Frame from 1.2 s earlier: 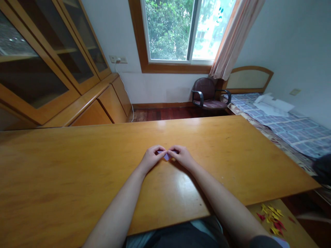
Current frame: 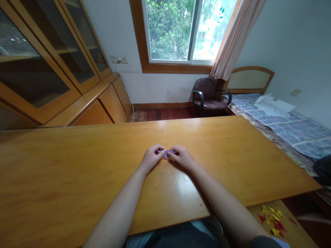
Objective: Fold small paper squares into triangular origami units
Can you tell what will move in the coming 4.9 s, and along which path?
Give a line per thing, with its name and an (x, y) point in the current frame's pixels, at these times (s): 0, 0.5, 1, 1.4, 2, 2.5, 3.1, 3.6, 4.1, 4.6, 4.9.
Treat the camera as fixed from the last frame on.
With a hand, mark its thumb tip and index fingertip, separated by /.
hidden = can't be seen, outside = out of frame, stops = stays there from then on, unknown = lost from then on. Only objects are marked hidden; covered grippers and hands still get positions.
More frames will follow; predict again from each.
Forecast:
folded purple paper: (166, 154) (169, 153) (170, 150) (169, 151) (171, 150) (168, 156) (164, 152) (166, 150) (168, 148) stops
left hand: (166, 151)/(166, 153) (165, 150)/(165, 152) (160, 145)/(161, 144) (165, 150)/(165, 152) (164, 150)/(164, 155) (167, 153)/(168, 149) (164, 148)/(163, 144) (164, 149)/(164, 145) (168, 154)/(169, 145) stops
right hand: (168, 153)/(168, 155) (171, 151)/(171, 154) (173, 149)/(173, 152) (173, 148)/(173, 152) (178, 143)/(178, 151) (173, 148)/(174, 155) (169, 153)/(169, 156) (171, 151)/(170, 154) (171, 149)/(172, 152) (173, 147)/(172, 152) (173, 147)/(172, 152)

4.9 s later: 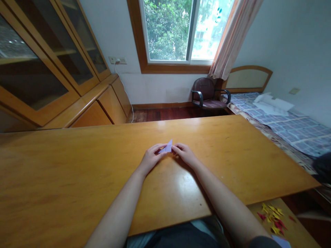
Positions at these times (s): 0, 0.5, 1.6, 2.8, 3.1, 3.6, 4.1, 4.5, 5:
folded purple paper: (168, 147) (168, 148) (166, 154) (164, 149) (165, 151) (166, 149) (166, 147) (166, 150) (167, 152)
left hand: (167, 153)/(168, 146) (167, 153)/(168, 146) (164, 151)/(165, 144) (163, 149)/(162, 142) (164, 150)/(164, 143) (164, 150)/(164, 148) (164, 151)/(164, 144) (167, 154)/(165, 146) (167, 153)/(166, 148)
right hand: (172, 147)/(172, 152) (172, 147)/(170, 151) (170, 155)/(172, 159) (171, 155)/(165, 152) (171, 153)/(167, 153) (170, 153)/(167, 152) (171, 150)/(170, 152) (169, 154)/(169, 155) (169, 152)/(171, 153)

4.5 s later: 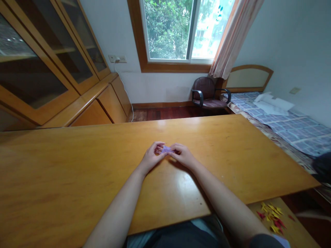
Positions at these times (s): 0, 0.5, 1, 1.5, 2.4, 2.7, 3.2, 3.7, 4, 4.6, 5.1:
right hand: (169, 153)/(169, 155) (169, 152)/(171, 152) (170, 151)/(171, 151) (170, 151)/(172, 151) (170, 152)/(171, 151) (170, 151)/(172, 141) (169, 151)/(171, 143) (171, 149)/(172, 142) (174, 145)/(176, 140) (176, 143)/(177, 139) (170, 150)/(172, 141)

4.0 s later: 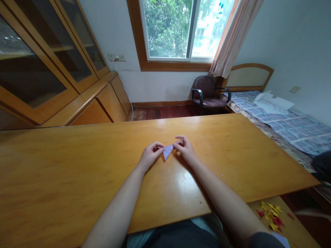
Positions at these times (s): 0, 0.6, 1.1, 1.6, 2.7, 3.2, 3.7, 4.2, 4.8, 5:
right hand: (174, 145)/(176, 139) (176, 143)/(177, 138) (170, 149)/(172, 140) (171, 148)/(173, 140) (173, 146)/(174, 140) (172, 146)/(175, 138) (170, 149)/(172, 139) stops

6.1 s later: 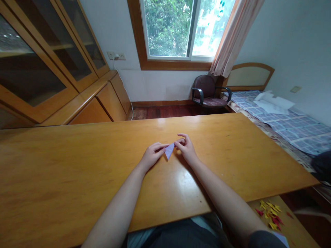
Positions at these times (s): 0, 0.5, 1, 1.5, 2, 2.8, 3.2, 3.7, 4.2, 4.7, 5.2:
folded purple paper: (169, 149) (167, 146) (166, 145) (164, 144) (164, 143) (161, 141) (167, 149) stops
left hand: (165, 149)/(169, 146) (163, 147)/(165, 142) (162, 146)/(163, 141) (160, 145)/(161, 140) (160, 144)/(160, 140) (157, 142)/(156, 138) (164, 149)/(165, 143) (163, 147)/(163, 142) (166, 150)/(167, 145) stops
right hand: (175, 142)/(178, 136) (168, 148)/(167, 152) (167, 150)/(167, 152) (167, 152)/(166, 153) (166, 153)/(167, 155) (167, 152)/(167, 154) (169, 148)/(168, 150) stops

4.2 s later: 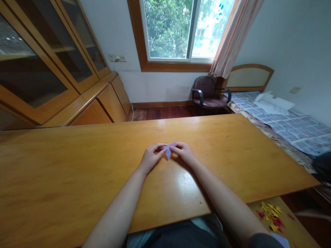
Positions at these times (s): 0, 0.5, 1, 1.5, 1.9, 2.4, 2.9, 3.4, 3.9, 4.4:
right hand: (170, 148)/(170, 151) (169, 149)/(170, 152) (169, 149)/(170, 152) (169, 149)/(170, 152) (172, 145)/(172, 150) (168, 151)/(167, 151) (170, 148)/(171, 151) (173, 145)/(173, 148) (177, 141)/(177, 144) (171, 146)/(172, 151)

